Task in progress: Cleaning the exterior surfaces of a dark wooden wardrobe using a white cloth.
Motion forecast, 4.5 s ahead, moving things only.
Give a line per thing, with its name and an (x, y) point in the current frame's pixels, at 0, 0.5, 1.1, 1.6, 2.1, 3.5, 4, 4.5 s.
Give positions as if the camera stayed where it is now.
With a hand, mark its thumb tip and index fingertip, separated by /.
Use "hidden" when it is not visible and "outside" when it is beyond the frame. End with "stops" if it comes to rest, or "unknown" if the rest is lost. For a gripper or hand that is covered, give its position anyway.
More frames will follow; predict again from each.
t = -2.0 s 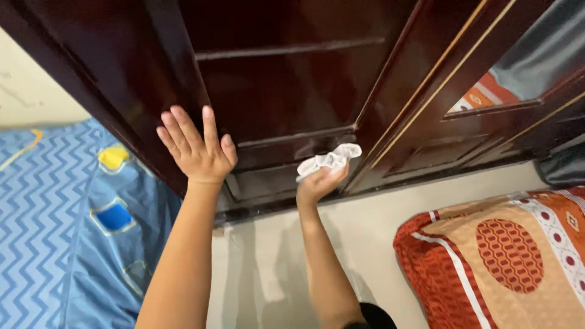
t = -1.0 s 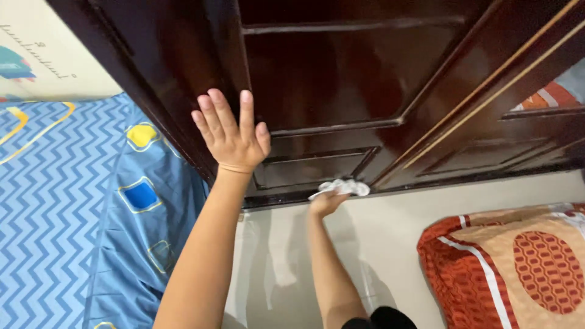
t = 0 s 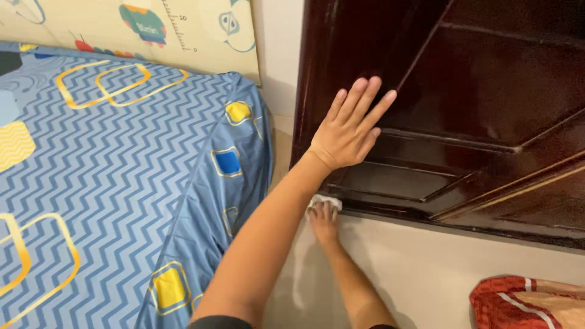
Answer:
white cloth: (324, 203) (383, 123) (332, 69) hidden hidden hidden hidden hidden
left hand: (379, 126)/(391, 91) (292, 144)/(280, 96) (282, 79)/(245, 33) unknown
right hand: (312, 211)/(317, 204) (348, 153)/(354, 141) (300, 104)/(291, 69) unknown

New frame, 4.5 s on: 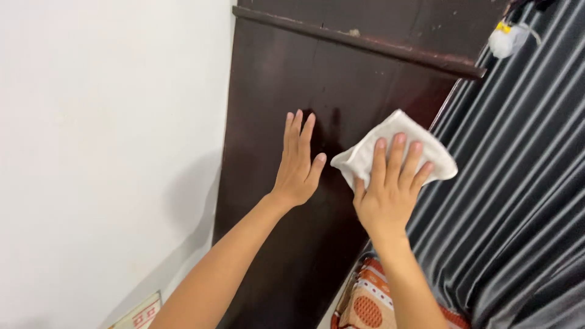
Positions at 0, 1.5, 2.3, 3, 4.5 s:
white cloth: (395, 152) (309, 85) (513, 139) (416, 57) (289, 25)
left hand: (322, 152)/(310, 116) (283, 176)/(265, 142) (302, 167)/(291, 138) (300, 164)/(289, 135) (293, 262)/(297, 262)
right hand: (358, 169)/(383, 138) (282, 106)/(293, 64) (504, 139)/(541, 140) (419, 50)/(430, 40) (268, 39)/outside

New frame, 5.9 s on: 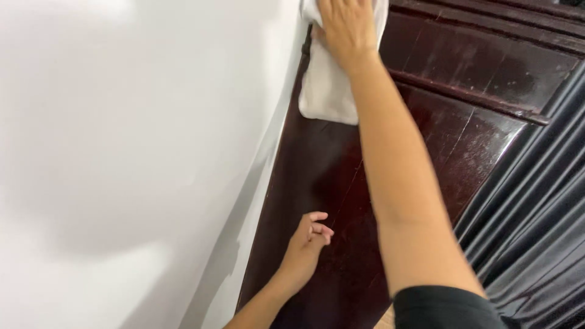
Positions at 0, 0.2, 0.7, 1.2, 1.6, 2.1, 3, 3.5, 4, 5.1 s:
white cloth: (336, 62) (342, 60) (487, 98) (334, 53) (515, 134) (563, 258) (559, 220) (518, 293) outside outside
left hand: (321, 233)/(326, 218) (329, 246)/(329, 226) (317, 236)/(315, 217) (317, 239)/(317, 224) (326, 242)/(326, 226) (379, 250)/(379, 231) (358, 237)/(356, 217) (413, 325)/(417, 318) (391, 309)/(402, 303) (341, 282)/(368, 312)
right hand: (330, 12)/(325, 0) (326, 18)/outside (494, 74)/(524, 52) (317, 38)/(312, 9) (502, 129)/(509, 103) outside (566, 190)/(584, 179) (526, 279)/(518, 274) outside/(526, 313) (380, 327)/(372, 307)

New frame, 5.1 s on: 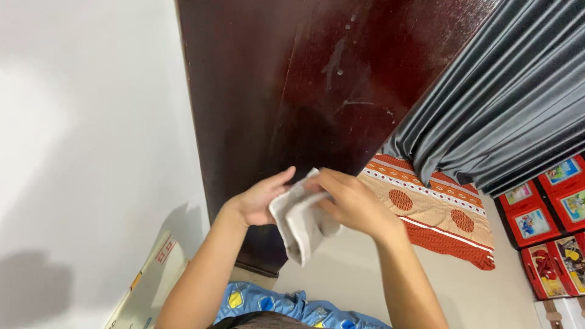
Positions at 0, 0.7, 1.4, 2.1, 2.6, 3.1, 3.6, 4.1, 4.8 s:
white cloth: (303, 216) (279, 189) (260, 185) (279, 171) (295, 151) outside outside outside outside
left hand: (290, 167)/(317, 191) (268, 184)/(273, 177) (239, 168)/(243, 149) (223, 176)/(280, 158) (293, 149)/(310, 140) (263, 56)/(309, 4) (243, 68)/(253, 17) (192, 88)/(198, 37) (182, 100)/(182, 62)
right hand: (320, 202)/(313, 186) (307, 161)/(308, 149) (301, 195)/(294, 167) (304, 177)/(299, 161) (266, 196)/(292, 146) outside outside outside (234, 38)/(201, 7)

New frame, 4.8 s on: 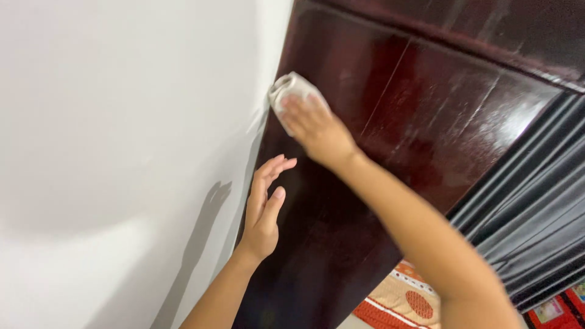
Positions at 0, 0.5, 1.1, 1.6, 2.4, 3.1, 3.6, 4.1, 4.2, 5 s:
white cloth: (296, 101) (289, 157) (348, 214) (398, 189) (445, 166) (410, 199) (413, 233) (450, 251) (472, 234) (523, 170)
left hand: (280, 189)/(281, 157) (276, 191)/(277, 161) (310, 195)/(312, 169) (322, 201)/(323, 176) (384, 215)/(388, 199) (375, 221)/(376, 200) (375, 223)/(377, 203) (411, 242)/(414, 222) (433, 249)/(437, 225) (540, 215)/(578, 192)
right hand: (302, 134)/(281, 111) (305, 185)/(284, 173) (354, 223)/(345, 205) (404, 220)/(392, 198) (427, 194)/(435, 179) (406, 209)/(408, 198) (415, 243)/(413, 238) (441, 261)/(442, 251) (459, 247)/(463, 237) (486, 195)/(530, 166)

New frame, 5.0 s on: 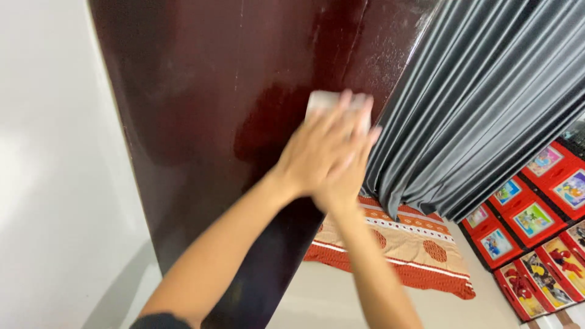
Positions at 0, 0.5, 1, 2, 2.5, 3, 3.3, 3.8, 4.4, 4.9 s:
white cloth: (338, 111) (314, 156) (378, 18) (55, 12) (140, 159) (191, 168) (217, 170) outside outside (301, 109)
left hand: (355, 153)/(379, 126) (320, 198)/(342, 178) (388, 55)/outside (77, 195)/(22, 156) (69, 243)/(44, 199) (100, 231)/(84, 190) (105, 224)/(95, 184) (157, 219)/(148, 182) (175, 218)/(168, 184) (177, 219)/(175, 183)
right hand: (315, 142)/(346, 107) (299, 183)/(320, 158) (338, 65)/(366, 20) (50, 58)/outside (149, 185)/(121, 163) (189, 194)/(176, 172) (226, 194)/(208, 179) outside outside (272, 137)/(278, 112)

